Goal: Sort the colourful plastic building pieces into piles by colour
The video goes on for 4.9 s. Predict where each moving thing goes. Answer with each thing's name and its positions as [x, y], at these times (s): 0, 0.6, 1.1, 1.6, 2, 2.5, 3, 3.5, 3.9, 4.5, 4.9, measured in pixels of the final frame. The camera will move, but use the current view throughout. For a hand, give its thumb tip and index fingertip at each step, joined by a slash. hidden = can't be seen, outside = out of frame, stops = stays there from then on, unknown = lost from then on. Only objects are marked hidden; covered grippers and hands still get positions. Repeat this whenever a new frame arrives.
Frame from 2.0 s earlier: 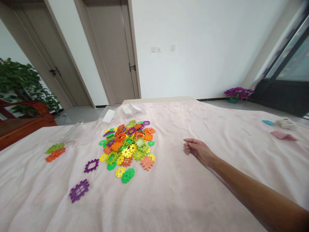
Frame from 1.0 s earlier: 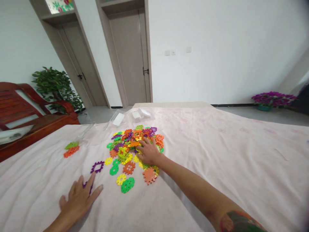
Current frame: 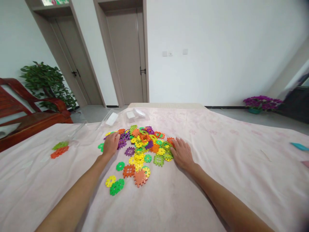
pile of colourful plastic building pieces: [141, 150] [149, 149] [149, 149] [149, 148] [149, 150] [146, 151] [147, 149] [146, 151] [148, 152] [148, 154] [148, 156]
left hand: [119, 135]/[121, 133] [138, 135]/[141, 135] [131, 132]/[128, 132] [139, 125]/[138, 125] [146, 131]/[148, 128] [133, 186]/[131, 158] [147, 146]/[146, 134] [136, 138]/[133, 135] [145, 135]/[142, 130] [134, 164]/[137, 143] [145, 153]/[141, 135]
right hand: [171, 148]/[171, 141] [172, 148]/[170, 142] [172, 148]/[170, 143] [172, 148]/[171, 142] [167, 152]/[168, 142] [156, 155]/[161, 139] [148, 137]/[147, 134] [160, 127]/[160, 126] [149, 132]/[148, 130] [168, 158]/[161, 140] [153, 154]/[150, 138]

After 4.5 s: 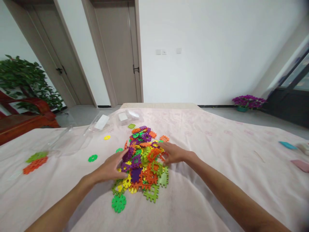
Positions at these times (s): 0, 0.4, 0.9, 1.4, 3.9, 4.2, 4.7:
left hand: [127, 175]/[130, 150] [139, 161]/[134, 141] [143, 140]/[138, 127] [122, 211]/[126, 170] [155, 132]/[154, 132] [141, 140]/[145, 132] [139, 172]/[132, 150]
right hand: [164, 165]/[156, 145] [147, 161]/[144, 143] [142, 138]/[142, 135] [162, 137]/[161, 134] [163, 140]/[163, 134] [165, 138]/[163, 135] [153, 141]/[151, 138]

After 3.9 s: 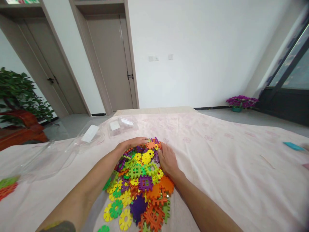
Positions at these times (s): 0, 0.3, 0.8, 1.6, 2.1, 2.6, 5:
pile of colourful plastic building pieces: [141, 179] [139, 183] [139, 182] [140, 190] [138, 185] [135, 185] [125, 191]
left hand: [149, 141]/[149, 141] [132, 153]/[138, 143] [131, 194]/[123, 165] [126, 189]/[123, 158] [138, 200]/[133, 170] [132, 167]/[127, 144] [115, 136]/[125, 132]
right hand: [160, 150]/[159, 143] [162, 148]/[159, 144] [147, 152]/[145, 149] [154, 172]/[147, 156] [150, 204]/[146, 164] unknown

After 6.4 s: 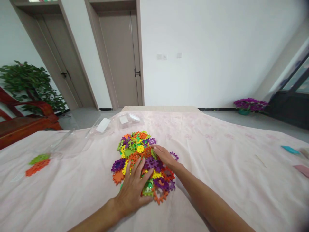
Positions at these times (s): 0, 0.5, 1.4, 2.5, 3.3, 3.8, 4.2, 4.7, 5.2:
purple square frame piece: hidden hidden hidden hidden [157, 143] [155, 143] [155, 145] [152, 143] [163, 135]
left hand: [152, 197]/[154, 171] [129, 150]/[127, 144] [135, 139]/[138, 138] [122, 149]/[125, 144] [119, 148]/[120, 147] stops
right hand: [154, 147]/[150, 149] [163, 146]/[158, 144] [158, 151]/[154, 150] [142, 145]/[138, 138] [159, 146]/[160, 142] [159, 146]/[157, 144] [156, 146]/[159, 147] [153, 144]/[152, 141] [164, 136]/[163, 137]

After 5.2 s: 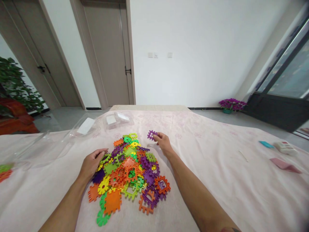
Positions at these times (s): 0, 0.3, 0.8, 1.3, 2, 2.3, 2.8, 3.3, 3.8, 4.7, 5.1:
purple square frame piece: [152, 135] [173, 134] [172, 134] [174, 136] stops
purple toothed plastic piece: hidden hidden hidden hidden hidden hidden [142, 165] [142, 164] [140, 164] [175, 138] [175, 138]
left hand: [106, 152]/[107, 150] [106, 152]/[108, 150] [106, 152]/[108, 150] [106, 151]/[107, 149] [108, 150]/[111, 145] [111, 144]/[114, 138] [129, 141]/[132, 136] [109, 145]/[111, 142] [104, 152]/[106, 149] stops
right hand: [154, 136]/[153, 138] [175, 134]/[174, 134] [175, 132]/[174, 131] [176, 135]/[175, 133] [148, 151]/[145, 147] [145, 149]/[140, 147] [146, 153]/[140, 149] [143, 170]/[142, 160] [143, 159]/[144, 157] [180, 138]/[180, 137] [170, 140]/[170, 141]

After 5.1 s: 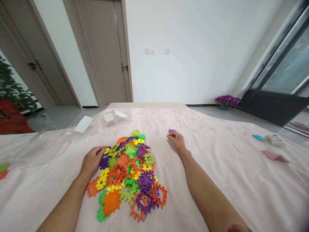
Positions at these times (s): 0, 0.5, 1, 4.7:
purple square lattice piece: [142, 152] [142, 152] [166, 132] [174, 133]
right hand: [168, 136]/[168, 137] [141, 153]/[140, 149] [167, 131]/[168, 130] [181, 134]/[180, 136]

